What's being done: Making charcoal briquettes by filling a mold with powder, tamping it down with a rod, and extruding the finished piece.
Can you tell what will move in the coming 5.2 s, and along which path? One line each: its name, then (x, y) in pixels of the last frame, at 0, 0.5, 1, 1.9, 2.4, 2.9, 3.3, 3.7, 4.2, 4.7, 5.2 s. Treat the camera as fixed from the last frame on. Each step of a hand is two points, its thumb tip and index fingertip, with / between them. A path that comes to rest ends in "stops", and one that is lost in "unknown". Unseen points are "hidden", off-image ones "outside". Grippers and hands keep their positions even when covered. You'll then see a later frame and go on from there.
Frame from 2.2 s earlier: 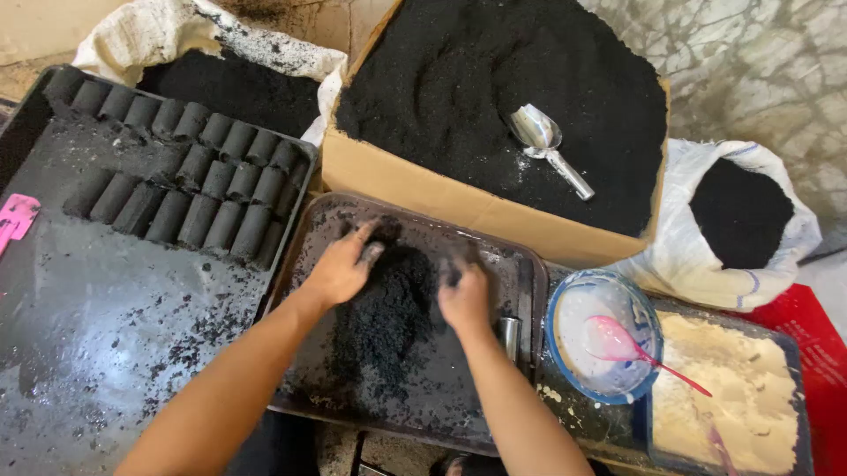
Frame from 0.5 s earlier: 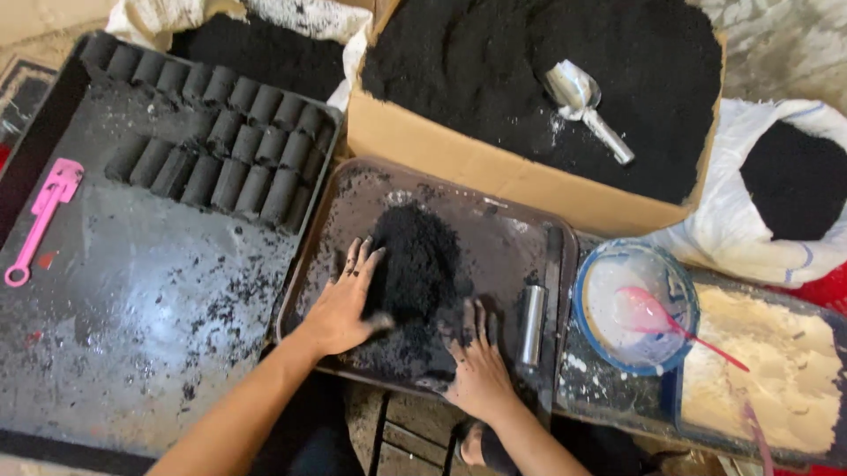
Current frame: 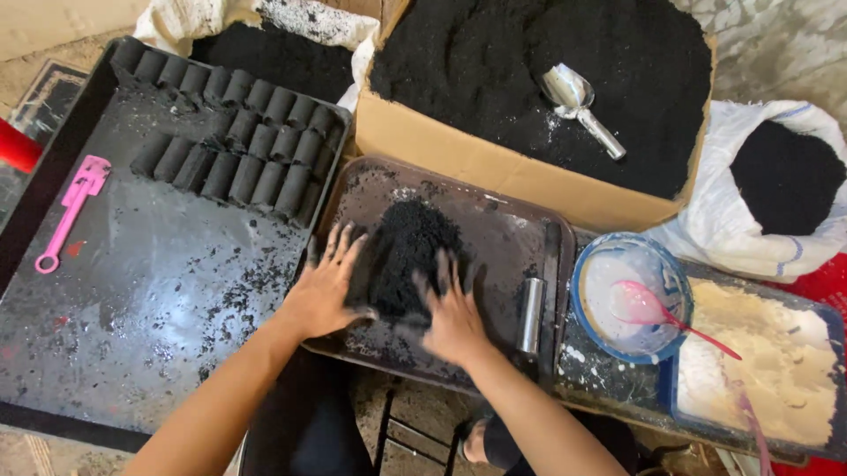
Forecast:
left hand: (381, 320)/(364, 240) (338, 267)/(332, 213) (301, 255)/(291, 200) (260, 252)/(239, 202) (261, 266)/(242, 216) (341, 301)/(323, 245) (382, 266)/(346, 237) (406, 327)/(378, 243) (391, 311)/(358, 232) (401, 264)/(372, 226) (398, 258)/(380, 222)
right hand: (421, 338)/(410, 272) (361, 335)/(365, 281) (322, 317)/(339, 295) (324, 295)/(334, 253) (308, 289)/(327, 252) (369, 273)/(384, 274) (443, 305)/(454, 276) (454, 292)/(477, 271) (442, 323)/(446, 264) (440, 287)/(465, 269) (464, 323)/(479, 296)

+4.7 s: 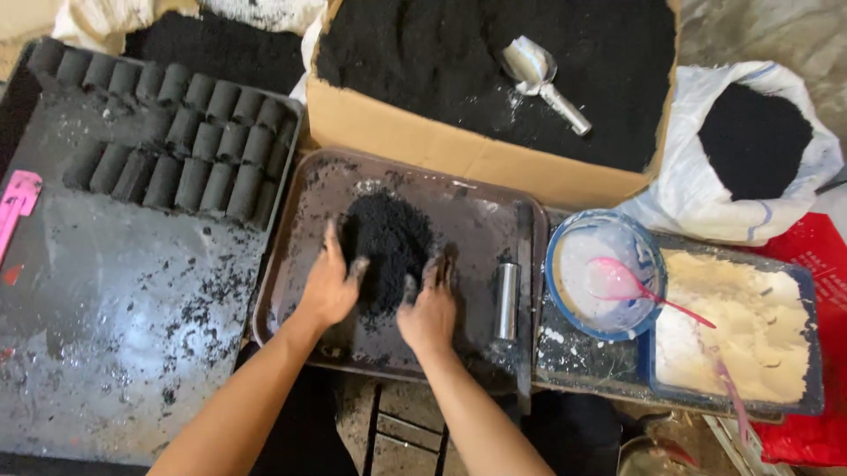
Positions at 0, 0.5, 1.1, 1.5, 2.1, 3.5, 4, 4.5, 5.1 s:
pile of damp charcoal mixture: (385, 249) (387, 251) (388, 252) (387, 251) (387, 254) (382, 252) (383, 253) (384, 261) (382, 270)
left hand: (363, 261)/(330, 223) (360, 255)/(339, 218) (358, 254)/(340, 218) (360, 253)/(340, 213) (356, 252)/(338, 214) (354, 251)/(335, 217) (335, 237)/(321, 205) (374, 181)/(370, 166) (371, 211)/(368, 191)
right hand: (407, 280)/(433, 259) (439, 313)/(452, 284) (447, 310)/(453, 278) (440, 320)/(443, 288) (433, 285)/(437, 277) (409, 244)/(410, 256) (454, 240)/(459, 228) (395, 189)/(394, 182) (382, 214)/(382, 209)

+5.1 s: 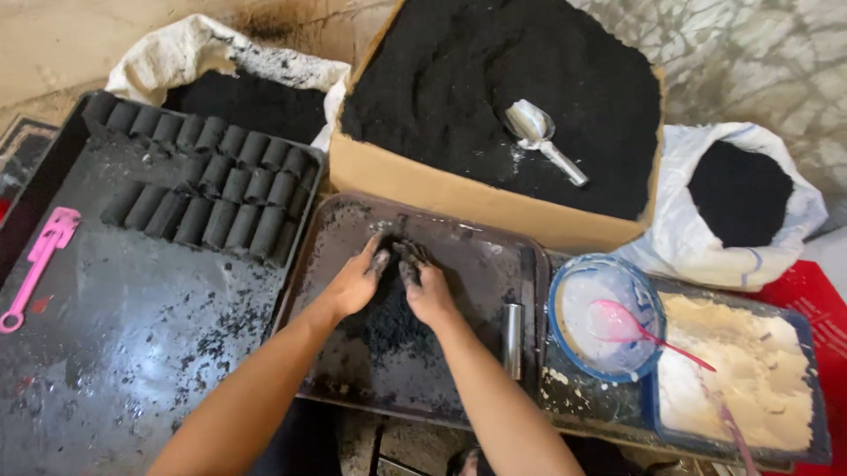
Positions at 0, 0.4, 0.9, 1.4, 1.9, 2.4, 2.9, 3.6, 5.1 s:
metal tube mold: (512, 340) (515, 324) (512, 339) (488, 346) (480, 333) (462, 313) (440, 328) (483, 335) (473, 326)
pile of damp charcoal mixture: (392, 307) (396, 296) (396, 296) (399, 290) (399, 290) (399, 290) (399, 290) (399, 290) (405, 296)
left hand: (385, 252)/(382, 233) (394, 349)/(371, 291) (399, 377)/(386, 311) (456, 368)/(476, 342) (458, 343)/(470, 332) (449, 325)/(454, 309) (423, 338)/(435, 325) (458, 354)/(483, 334) (380, 296)/(398, 284)
right hand: (395, 255)/(395, 250) (496, 335)/(500, 331) (504, 355)/(528, 327) (475, 355)/(485, 333) (482, 355)/(490, 328) (461, 376)/(473, 339) (434, 365)/(433, 345) (485, 362)/(485, 340) (461, 334)/(469, 312)

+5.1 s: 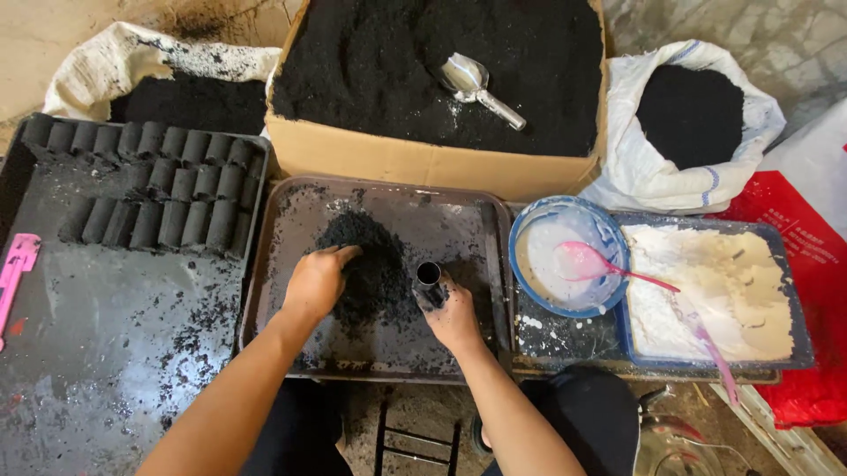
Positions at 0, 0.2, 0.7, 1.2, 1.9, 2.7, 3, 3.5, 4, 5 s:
pile of damp charcoal mixture: (363, 264) (362, 265) (362, 269) (361, 268) (359, 284) (354, 264) (354, 264) (354, 264) (354, 264) (373, 286)
left hand: (339, 268)/(356, 255) (362, 275)/(360, 260) (344, 268)/(361, 255) (351, 280)/(366, 256) (375, 267)/(383, 251) (414, 265)/(416, 265) (413, 264)/(417, 266) (413, 264)/(422, 266) (416, 266)/(428, 267) (385, 263)/(386, 258)

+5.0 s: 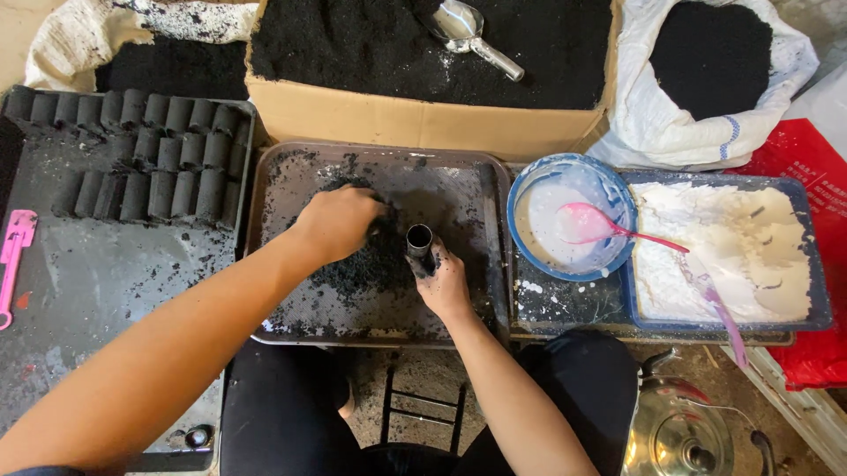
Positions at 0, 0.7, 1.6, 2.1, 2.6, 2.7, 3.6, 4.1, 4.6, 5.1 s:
pile of damp charcoal mixture: (355, 251) (344, 231) (351, 248) (351, 248) (351, 248) (351, 248) (351, 248) (351, 248) (346, 229) (345, 233)
left hand: (372, 228)/(374, 223) (347, 260)/(353, 235) (392, 231)/(397, 211) (397, 228)/(406, 224) (402, 231)/(415, 223) (404, 232)/(414, 222) (408, 228)/(424, 218) (392, 227)/(400, 215) (379, 265)/(372, 219) (345, 258)/(351, 244)

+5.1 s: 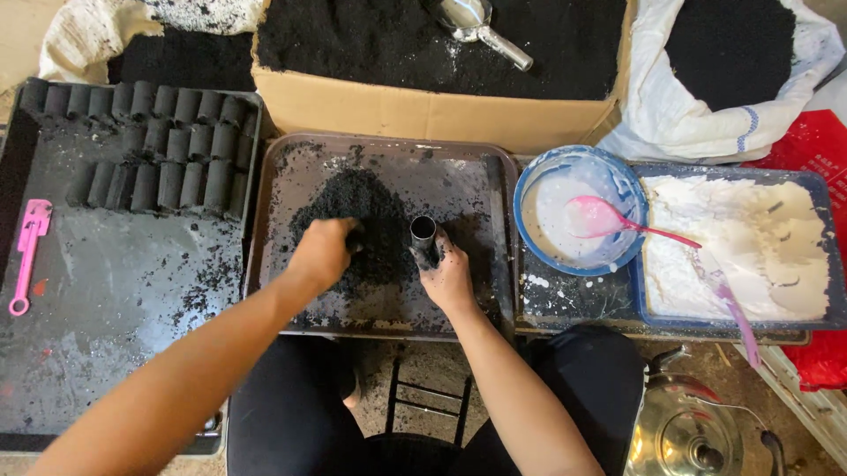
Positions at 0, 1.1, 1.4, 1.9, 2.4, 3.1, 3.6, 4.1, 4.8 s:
pile of damp charcoal mixture: (351, 225) (354, 230) (354, 230) (354, 230) (354, 230) (361, 251) (348, 223) (353, 228) (357, 246)
left hand: (352, 251)/(358, 236) (408, 219)/(422, 209) (407, 221)/(424, 216) (404, 220)/(414, 221) (410, 226)/(415, 225) (392, 236)/(397, 187) (357, 270)/(391, 248) (365, 246)/(376, 232) (401, 216)/(419, 207)

